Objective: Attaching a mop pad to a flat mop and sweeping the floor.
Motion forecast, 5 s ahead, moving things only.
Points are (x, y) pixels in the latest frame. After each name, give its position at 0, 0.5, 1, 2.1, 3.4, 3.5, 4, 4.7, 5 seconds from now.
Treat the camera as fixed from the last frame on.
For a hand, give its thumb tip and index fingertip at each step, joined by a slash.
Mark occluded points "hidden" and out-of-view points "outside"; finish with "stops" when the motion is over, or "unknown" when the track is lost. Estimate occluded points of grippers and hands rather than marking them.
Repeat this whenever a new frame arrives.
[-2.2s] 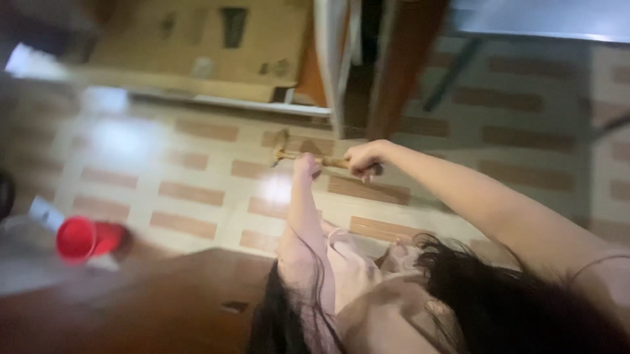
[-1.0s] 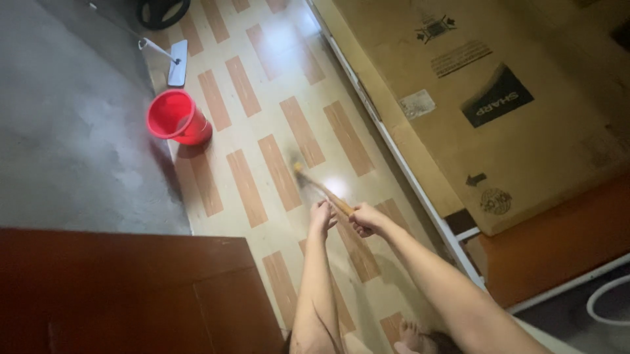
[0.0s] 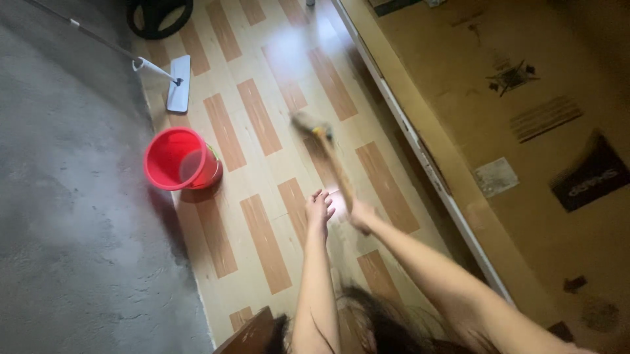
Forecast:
wooden-handled broom: (335, 162) (359, 117) (303, 86) outside outside outside outside outside outside
left hand: (322, 195)/(321, 188) (317, 156)/(316, 153) (317, 104)/(315, 102) (278, 23)/(283, 28) outside/(257, 5) outside/(250, 1) outside outside outside
right hand: (352, 215)/(355, 189) (373, 160)/(374, 165) (351, 119)/(347, 118) (301, 24)/(300, 28) (273, 3)/(274, 7) outside outside outside outside

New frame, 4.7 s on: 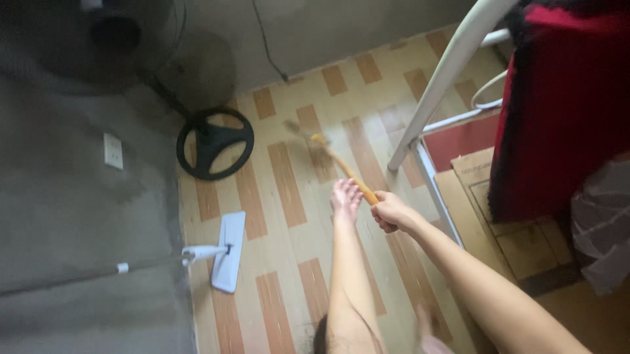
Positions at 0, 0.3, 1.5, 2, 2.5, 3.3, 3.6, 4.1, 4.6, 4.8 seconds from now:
wooden-handled broom: (342, 165) (389, 128) (283, 178) (195, 191) (257, 180) (299, 155) (341, 121) (427, 115) (407, 119) (449, 124)
left hand: (339, 180)/(343, 177) (346, 152)/(350, 152) (290, 183)/(297, 181) (218, 209)/(224, 206) (256, 189)/(261, 189) (287, 170)/(291, 170) (355, 140)/(353, 148) (415, 134)/(410, 135) (415, 147)/(412, 148) (434, 152)/(432, 152)
right hand: (373, 212)/(366, 200) (372, 159)/(370, 163) (334, 208)/(333, 204) (229, 203)/(230, 205) (298, 191)/(300, 195) (327, 184)/(331, 186) (362, 170)/(363, 163) (407, 148)/(412, 148) (409, 155)/(411, 150) (417, 148)/(420, 142)

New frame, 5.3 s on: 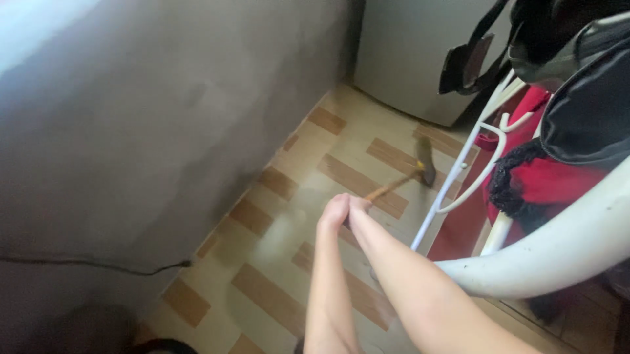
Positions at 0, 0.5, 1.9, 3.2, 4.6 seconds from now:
wooden-handled broom: (394, 184) (323, 156) outside outside outside
left hand: (347, 195)/(351, 197) (306, 189)/(317, 193) outside outside outside
right hand: (350, 190)/(344, 188) (320, 198)/(321, 196) outside outside outside

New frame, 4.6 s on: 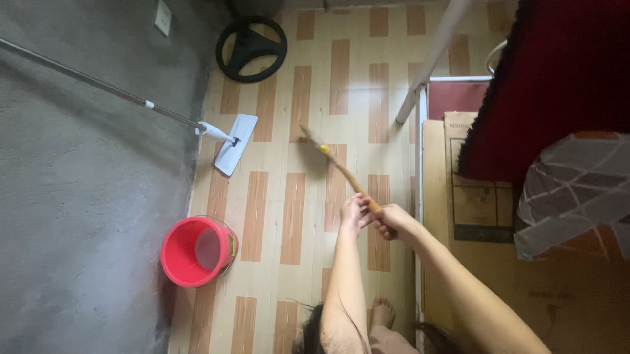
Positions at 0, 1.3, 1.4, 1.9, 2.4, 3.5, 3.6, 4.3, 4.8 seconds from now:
wooden-handled broom: (345, 174) (226, 220) (230, 222) (259, 251) (289, 188) (322, 262) (315, 295) (309, 329) (398, 337)
left hand: (356, 197)/(361, 192) (247, 255)/(253, 248) (247, 258)/(254, 248) (274, 257)/(282, 249) (278, 256)/(288, 250) (301, 283)/(307, 275) (297, 288)/(304, 279) (295, 323)/(305, 315) (337, 334)/(346, 322)
right hand: (373, 215)/(372, 220) (255, 249)/(253, 230) (266, 253)/(259, 232) (314, 267)/(307, 248) (307, 223)/(309, 221) (349, 298)/(358, 295) (359, 324)/(360, 315) outside outside

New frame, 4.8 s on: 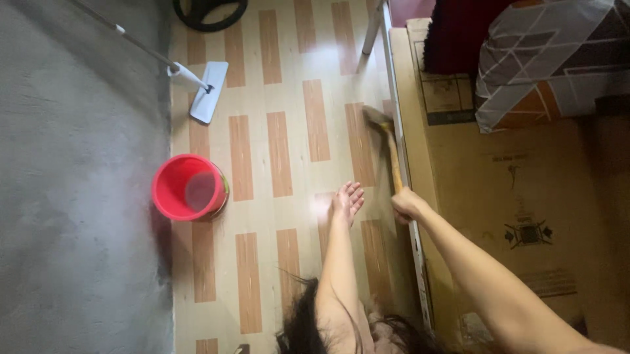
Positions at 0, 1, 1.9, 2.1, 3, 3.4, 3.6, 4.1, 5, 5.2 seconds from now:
wooden-handled broom: (394, 159) (388, 170) (287, 186) (283, 193) (205, 303) outside outside (245, 342) (191, 348) (195, 333)
left hand: (345, 185)/(351, 181) (346, 192)/(353, 187) (291, 197)/(296, 191) (288, 203)/(293, 195) (198, 322)/(205, 308) (181, 329)/(192, 314) (179, 327)/(191, 316) (219, 327)/(228, 313) (220, 320)/(232, 306) (191, 329)/(204, 315)
right hand: (396, 205)/(396, 206) (372, 217)/(369, 221) (333, 223)/(336, 217) (324, 229)/(324, 226) (236, 313)/(246, 309) outside outside outside outside outside

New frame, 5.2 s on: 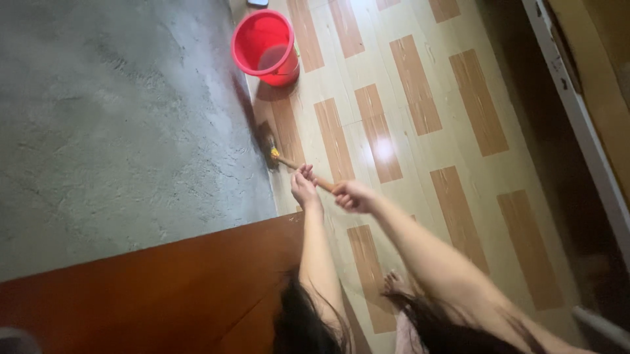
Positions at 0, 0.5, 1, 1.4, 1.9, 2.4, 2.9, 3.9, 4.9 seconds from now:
wooden-handled broom: (300, 172) (306, 170) (313, 165) (359, 201) (378, 233) (367, 241) (346, 200) (442, 207) (521, 219)
left hand: (294, 173)/(303, 164) (291, 169)/(300, 162) (288, 176)/(298, 171) (328, 197)/(336, 190) (333, 228)/(339, 219) (334, 230)/(341, 221) (340, 206)/(348, 198) (400, 204)/(408, 200) (481, 234)/(486, 231)
right hand: (333, 194)/(329, 192) (334, 214)/(328, 208) (343, 189)/(349, 193) (401, 253)/(395, 235) (411, 265)/(403, 257) (400, 258)/(398, 260) (379, 223)/(370, 221) (463, 269)/(465, 260) (510, 271)/(508, 270)

